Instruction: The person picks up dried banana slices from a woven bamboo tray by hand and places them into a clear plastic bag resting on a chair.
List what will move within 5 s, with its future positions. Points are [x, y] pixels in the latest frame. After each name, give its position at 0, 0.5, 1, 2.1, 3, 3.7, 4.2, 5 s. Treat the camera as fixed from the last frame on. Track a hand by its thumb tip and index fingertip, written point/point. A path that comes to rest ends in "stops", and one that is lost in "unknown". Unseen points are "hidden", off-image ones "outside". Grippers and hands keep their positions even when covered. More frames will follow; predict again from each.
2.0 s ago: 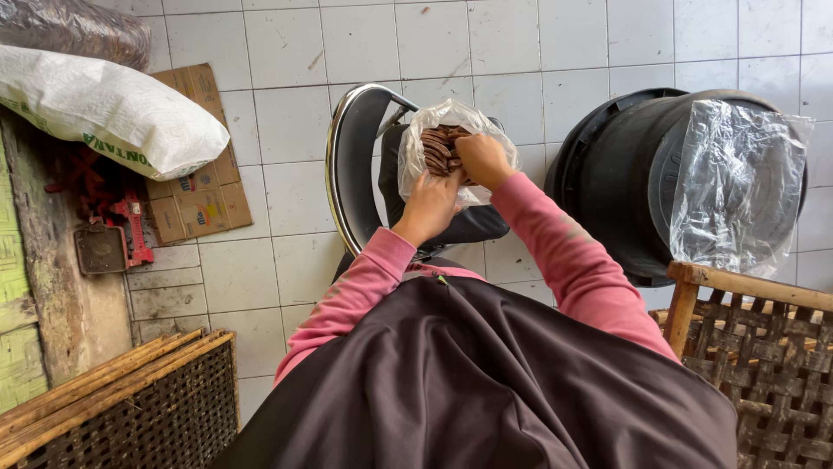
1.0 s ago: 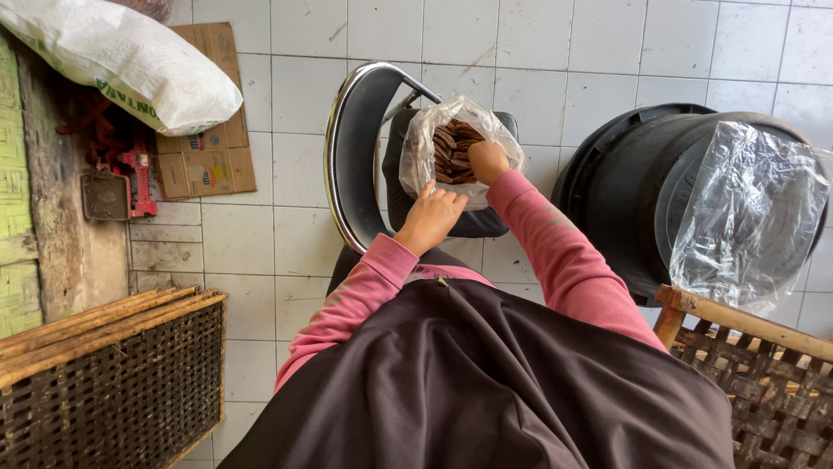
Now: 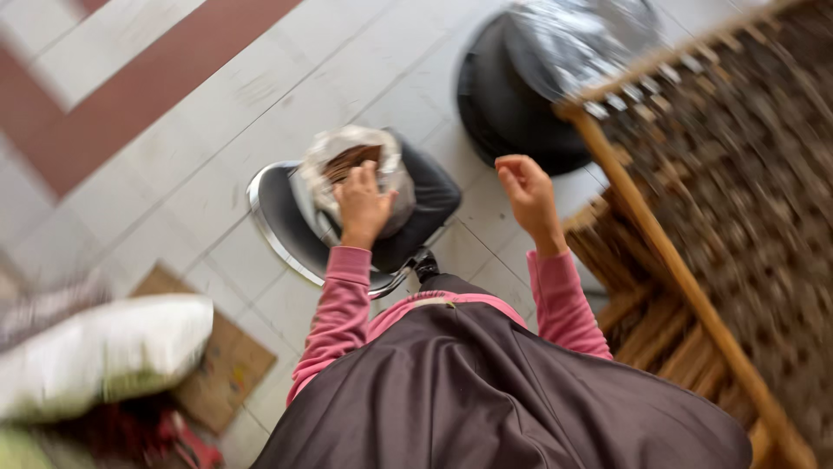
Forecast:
clear plastic bag of banana slices: [357, 180] [398, 118] [430, 119] stops
left hand: [394, 192]/[368, 163] [462, 99]/[447, 68] [754, 358]/[780, 342] outside outside outside outside outside
right hand: [501, 171]/[498, 164] [678, 411]/[678, 404] outside outside outside outside outside outside

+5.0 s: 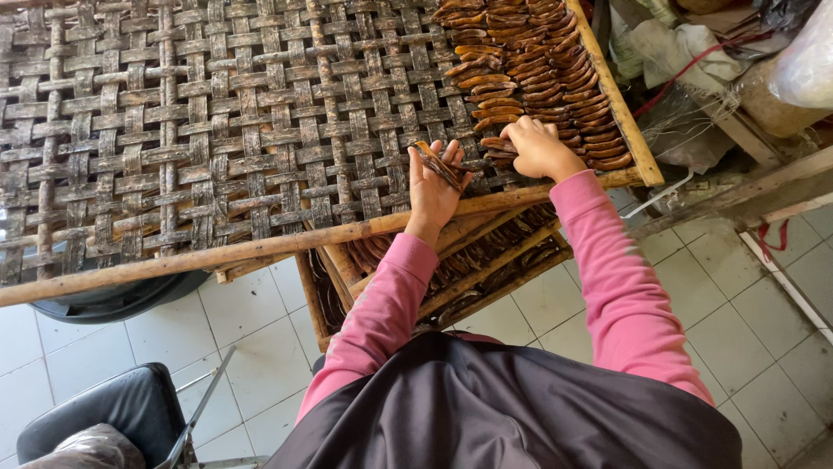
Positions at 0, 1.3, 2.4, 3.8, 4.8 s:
clear plastic bag of banana slices: [88, 451] [88, 451] [88, 451] outside outside
bunch of dried banana slices: [440, 165] [451, 175] outside outside outside
left hand: [409, 151]/[439, 140] [443, 159]/[445, 146] outside outside outside
right hand: [529, 159]/[505, 140] [499, 133]/[502, 115] [167, 462]/[144, 441] outside outside

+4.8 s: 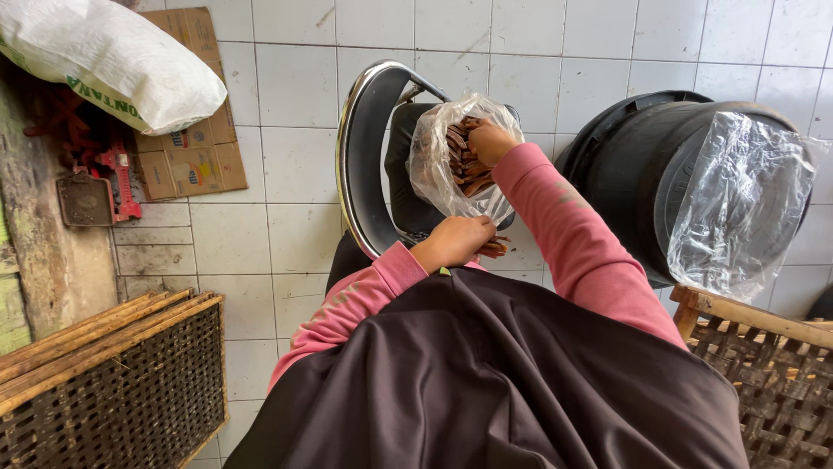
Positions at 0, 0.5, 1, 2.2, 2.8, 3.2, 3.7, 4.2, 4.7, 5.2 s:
clear plastic bag of banana slices: [463, 159] [466, 159] [465, 157] [481, 161] [481, 161] [473, 151] stops
bunch of dried banana slices: [491, 245] [496, 247] [495, 248] [442, 142] [432, 139] [490, 237] [487, 243] [454, 129] [418, 128] [430, 130]
left hand: [478, 254]/[490, 237] [477, 259]/[490, 238] [480, 255]/[490, 239] [460, 146]/[457, 131] [457, 143]/[443, 131] [465, 246]/[488, 227] [465, 247]/[481, 236] [476, 138]/[466, 129] [441, 125]/[430, 116] [450, 130]/[440, 119]
right hand: [481, 153]/[472, 149] [482, 147]/[483, 141] [471, 152]/[459, 143] [463, 150]/[465, 145] [485, 140]/[480, 132] [481, 180]/[483, 168] [477, 178]/[482, 170] [464, 152]/[467, 156] [482, 126]/[474, 126] [485, 166]/[480, 158]

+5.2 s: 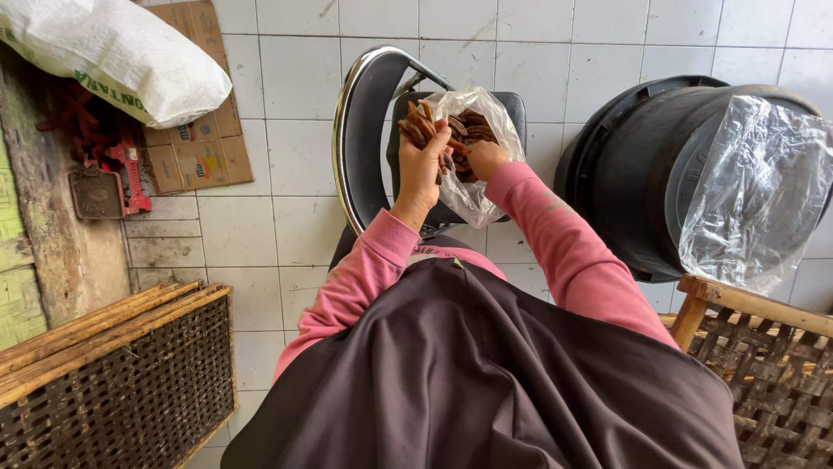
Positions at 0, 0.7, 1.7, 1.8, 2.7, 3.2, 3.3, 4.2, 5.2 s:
bunch of dried banana slices: [423, 129] [429, 125] [414, 126] [413, 127] [416, 129] [403, 127] [399, 126] [458, 219] [424, 131]
left hand: [444, 129]/[433, 119] [447, 131]/[438, 122] [434, 131]/[423, 120] [433, 131]/[423, 120] [436, 136]/[425, 124] [427, 123]/[417, 118] [417, 124]/[407, 115] [444, 239]/[455, 209] [443, 135]/[428, 123]
right hand: [475, 168]/[470, 161] [470, 122]/[463, 122] [471, 165]/[472, 155] [473, 160]/[473, 155] [464, 158]/[466, 150] [466, 106]/[459, 101] [473, 111]/[469, 104] [479, 165]/[476, 163] [444, 148]/[440, 123]

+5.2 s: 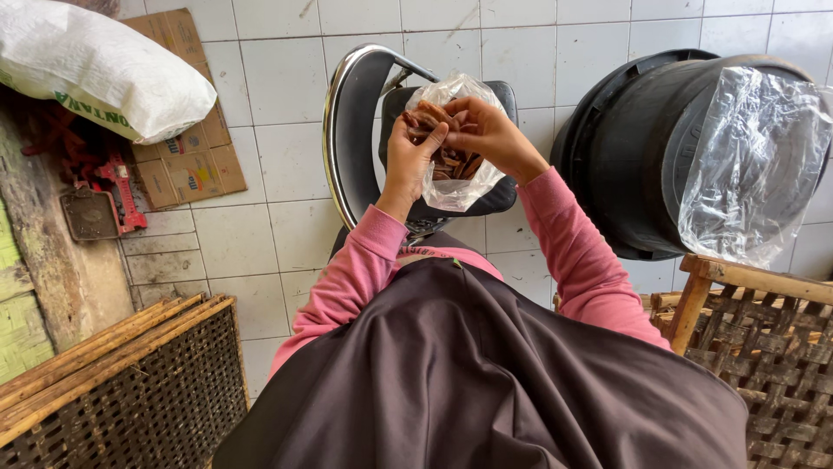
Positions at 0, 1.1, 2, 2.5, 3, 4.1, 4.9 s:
clear plastic bag of banana slices: [456, 146] [456, 146] [467, 144] [460, 142] [460, 142] [490, 136] [509, 75]
bunch of dried banana slices: [424, 121] [402, 118] [436, 115] [450, 126] [449, 126] [476, 132] hidden
left hand: [444, 125]/[428, 113] [418, 120]/[390, 92] [448, 124]/[427, 92] [464, 143]/[464, 119] [458, 134]/[452, 109] [473, 133]/[448, 87] [558, 426]/[577, 421]
right hand: [445, 138]/[441, 112] [448, 164]/[448, 154] [487, 105]/[479, 89] [476, 118]/[474, 114] [471, 125]/[467, 109] [497, 144]/[495, 139] [508, 460]/[509, 458]

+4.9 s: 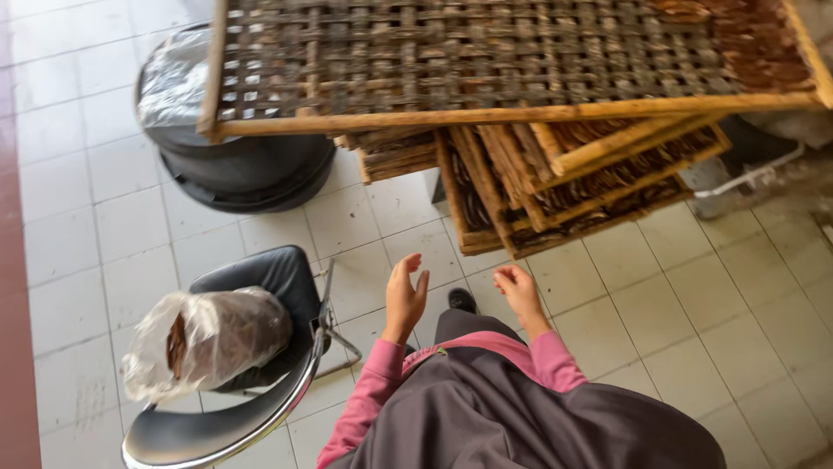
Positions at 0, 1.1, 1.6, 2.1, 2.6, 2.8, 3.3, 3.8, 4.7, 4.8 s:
bunch of dried banana slices: hidden [604, 2] [604, 2] [604, 2] [600, 1] [607, 0] outside outside stops
left hand: [427, 271]/[417, 255] [648, 122]/[651, 103] outside outside outside outside outside outside stops
right hand: [497, 274]/[496, 273] [657, 118]/[655, 111] [652, 22]/[654, 12] [608, 25]/outside [604, 31]/outside [607, 26]/[600, 4] outside outside outside outside

